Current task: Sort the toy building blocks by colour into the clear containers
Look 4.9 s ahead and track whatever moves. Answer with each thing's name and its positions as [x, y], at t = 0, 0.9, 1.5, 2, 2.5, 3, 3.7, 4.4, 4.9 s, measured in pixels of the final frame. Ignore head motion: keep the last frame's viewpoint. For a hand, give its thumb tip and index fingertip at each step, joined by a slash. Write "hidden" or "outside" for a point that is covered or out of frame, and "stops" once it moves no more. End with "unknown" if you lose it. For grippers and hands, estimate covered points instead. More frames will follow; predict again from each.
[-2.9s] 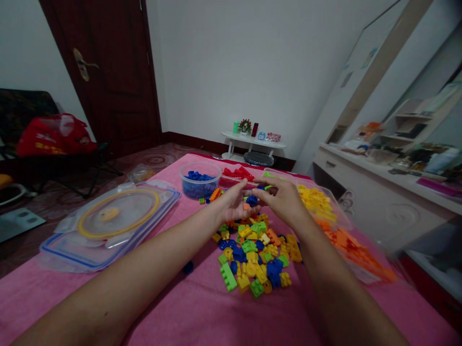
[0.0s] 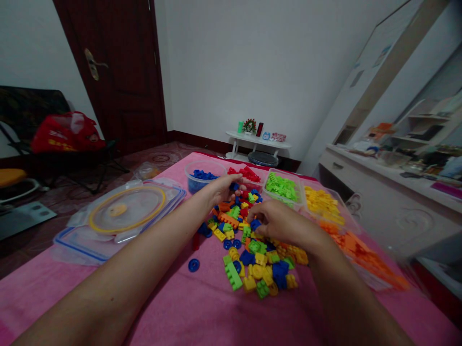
handful of blue blocks: [235, 186] [234, 178] [234, 172] hidden hidden hidden hidden hidden hidden
handful of red blocks: hidden hidden hidden hidden [261, 190] [279, 200] [271, 205] [270, 202] [254, 164]
left hand: [243, 176]/[249, 180] [259, 193]/[260, 197] [237, 161]/[243, 166] [241, 186]/[245, 186] [261, 189]/[263, 182] [249, 192]/[252, 188] [254, 189]/[260, 189] [248, 166]/[251, 166] [222, 155]/[225, 155]
right hand: [261, 229]/[248, 224] [255, 240]/[250, 234] [269, 186]/[270, 187] [262, 217]/[253, 211] [265, 189]/[263, 187] [273, 186]/[274, 188] [268, 188]/[264, 194] [267, 187]/[263, 191] [261, 147]/[253, 155]

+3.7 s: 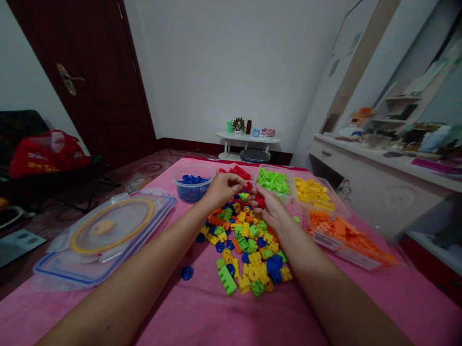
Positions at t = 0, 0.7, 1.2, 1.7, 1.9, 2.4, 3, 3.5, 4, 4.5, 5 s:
handful of red blocks: [260, 201] [258, 198] [241, 162] hidden hidden hidden hidden hidden hidden hidden hidden
left hand: [242, 187]/[248, 187] [232, 165]/[236, 165] [205, 158]/[210, 157] [229, 193]/[235, 187] [230, 198]/[233, 192] [225, 202]/[231, 203] [235, 207]/[241, 207] [229, 204]/[235, 204] [215, 164]/[223, 170] [212, 196]/[206, 187] [204, 219]/[207, 206]
right hand: [255, 184]/[253, 191] [254, 184]/[251, 188] [246, 145]/[239, 153] [237, 194]/[235, 194] [241, 196]/[239, 195] [245, 208]/[239, 202] [283, 215]/[276, 207] [256, 203]/[251, 202] [220, 215]/[216, 209] [230, 215]/[227, 217] [233, 195]/[231, 199]

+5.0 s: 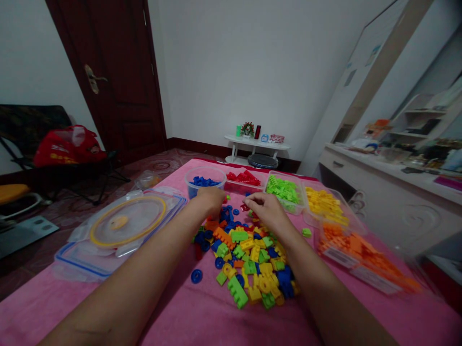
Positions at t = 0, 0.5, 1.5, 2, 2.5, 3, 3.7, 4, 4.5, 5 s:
long orange block: [224, 237] [224, 237] [224, 237] [234, 229] [243, 220] [253, 211] [263, 211] [265, 215] [337, 202] hidden
orange block: hidden hidden hidden [216, 210] [225, 202] [234, 193] [246, 187] [250, 186] [320, 195] hidden
left hand: [214, 222]/[217, 210] [252, 189]/[260, 196] unknown
right hand: [245, 201]/[243, 205] [267, 182]/[263, 184] [310, 163]/[298, 172] [223, 239]/[229, 231] [226, 230]/[218, 220] [246, 199]/[243, 200] [258, 181]/[248, 194] [248, 192]/[246, 192] [321, 205]/[321, 202] [349, 222]/[342, 218]

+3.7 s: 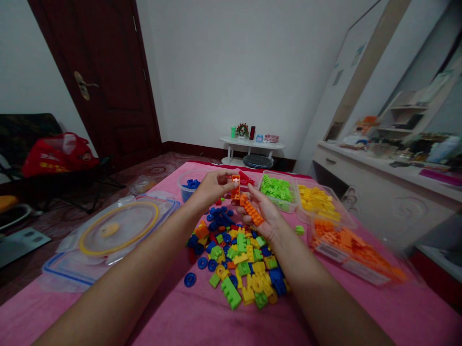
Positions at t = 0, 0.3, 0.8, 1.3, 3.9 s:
long orange block: [252, 210] [253, 215] [324, 199] hidden hidden
orange block: [236, 188] [240, 187] [309, 193] hidden hidden
left hand: [242, 185]/[241, 177] [247, 188]/[246, 181] [239, 176]/[240, 180] [241, 180]/[240, 184] unknown
right hand: [248, 182]/[238, 195] [238, 192]/[236, 193] [310, 203]/[311, 200] [338, 217]/[331, 214] [266, 188]/[264, 191]

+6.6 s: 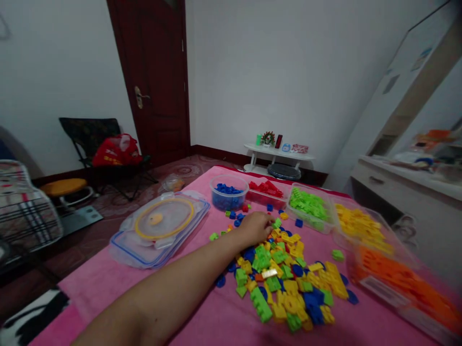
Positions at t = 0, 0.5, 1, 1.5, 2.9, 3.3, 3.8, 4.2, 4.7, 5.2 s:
handful of blue blocks: hidden hidden hidden hidden [270, 219] [275, 218] [293, 210] [272, 232] [235, 176] hidden

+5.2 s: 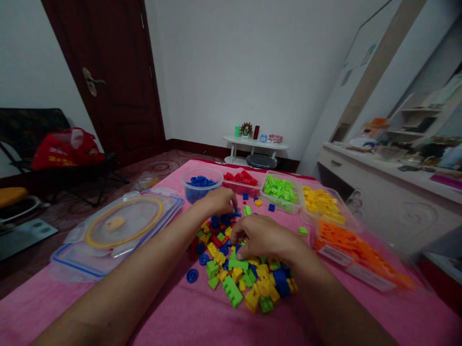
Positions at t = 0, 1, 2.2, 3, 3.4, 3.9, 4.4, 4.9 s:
handful of blue blocks: hidden [232, 215] [244, 206] [240, 206] [216, 170] hidden hidden hidden
left hand: [234, 210]/[239, 208] [224, 218]/[229, 214] [245, 191]/[253, 201] [247, 191]/[253, 199] [215, 161]/[224, 164] [227, 199]/[229, 198] [253, 246]/[261, 237] [235, 232]/[240, 227]
right hand: [241, 255]/[234, 246] [239, 218]/[231, 210] [246, 193]/[245, 189] [245, 193]/[244, 185] [248, 188]/[248, 187] [264, 216]/[258, 213] [274, 237]/[262, 221] [262, 233]/[257, 222]

